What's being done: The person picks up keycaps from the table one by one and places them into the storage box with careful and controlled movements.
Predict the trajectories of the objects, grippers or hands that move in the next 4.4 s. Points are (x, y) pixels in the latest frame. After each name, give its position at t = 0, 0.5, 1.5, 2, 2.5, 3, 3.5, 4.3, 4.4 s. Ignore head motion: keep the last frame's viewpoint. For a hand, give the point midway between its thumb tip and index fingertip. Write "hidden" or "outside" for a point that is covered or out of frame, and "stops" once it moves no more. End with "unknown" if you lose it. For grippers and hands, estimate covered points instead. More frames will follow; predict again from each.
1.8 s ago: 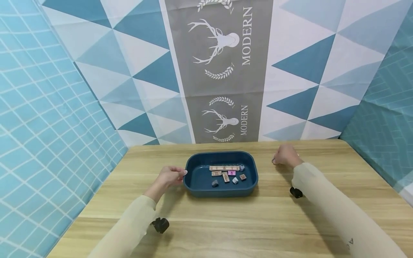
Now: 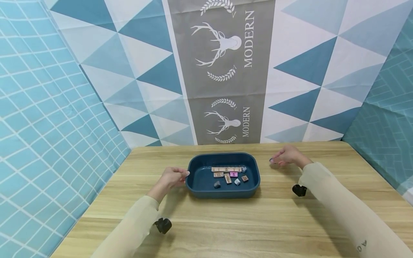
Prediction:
gray keycap: (272, 162) (270, 160) (269, 158) (266, 155) (263, 151) (258, 149) (249, 151) (233, 155) (232, 154)
right hand: (269, 162) (268, 161) (265, 159) (263, 156) (259, 152) (255, 150) (246, 151) (231, 155) (230, 155)

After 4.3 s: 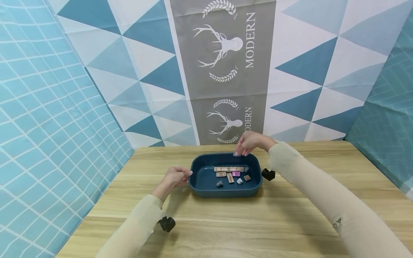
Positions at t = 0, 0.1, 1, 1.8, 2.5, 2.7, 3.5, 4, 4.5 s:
gray keycap: (236, 154) (234, 154) (229, 169) hidden hidden hidden hidden hidden hidden
right hand: (233, 154) (232, 155) (224, 161) (244, 155) (267, 152) (271, 153) (293, 153) (300, 156) (299, 159)

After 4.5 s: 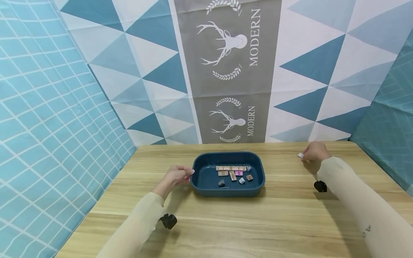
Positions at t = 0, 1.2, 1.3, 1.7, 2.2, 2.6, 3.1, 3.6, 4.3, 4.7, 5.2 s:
white keycap: (301, 155) (294, 154) (294, 155) (293, 154) (290, 155) (288, 154) (286, 154) (286, 153) (279, 151) (277, 152) (274, 153)
right hand: (302, 159) (294, 159) (293, 159) (292, 158) (289, 158) (287, 156) (285, 156) (284, 155) (279, 153) (276, 154) (274, 156)

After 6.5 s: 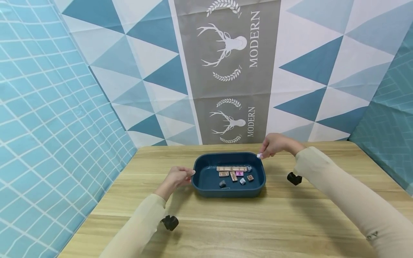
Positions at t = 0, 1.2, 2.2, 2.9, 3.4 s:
white keycap: (260, 156) (244, 161) (234, 169) (228, 182) (228, 182)
right hand: (258, 158) (242, 163) (232, 170) (226, 174) (235, 168)

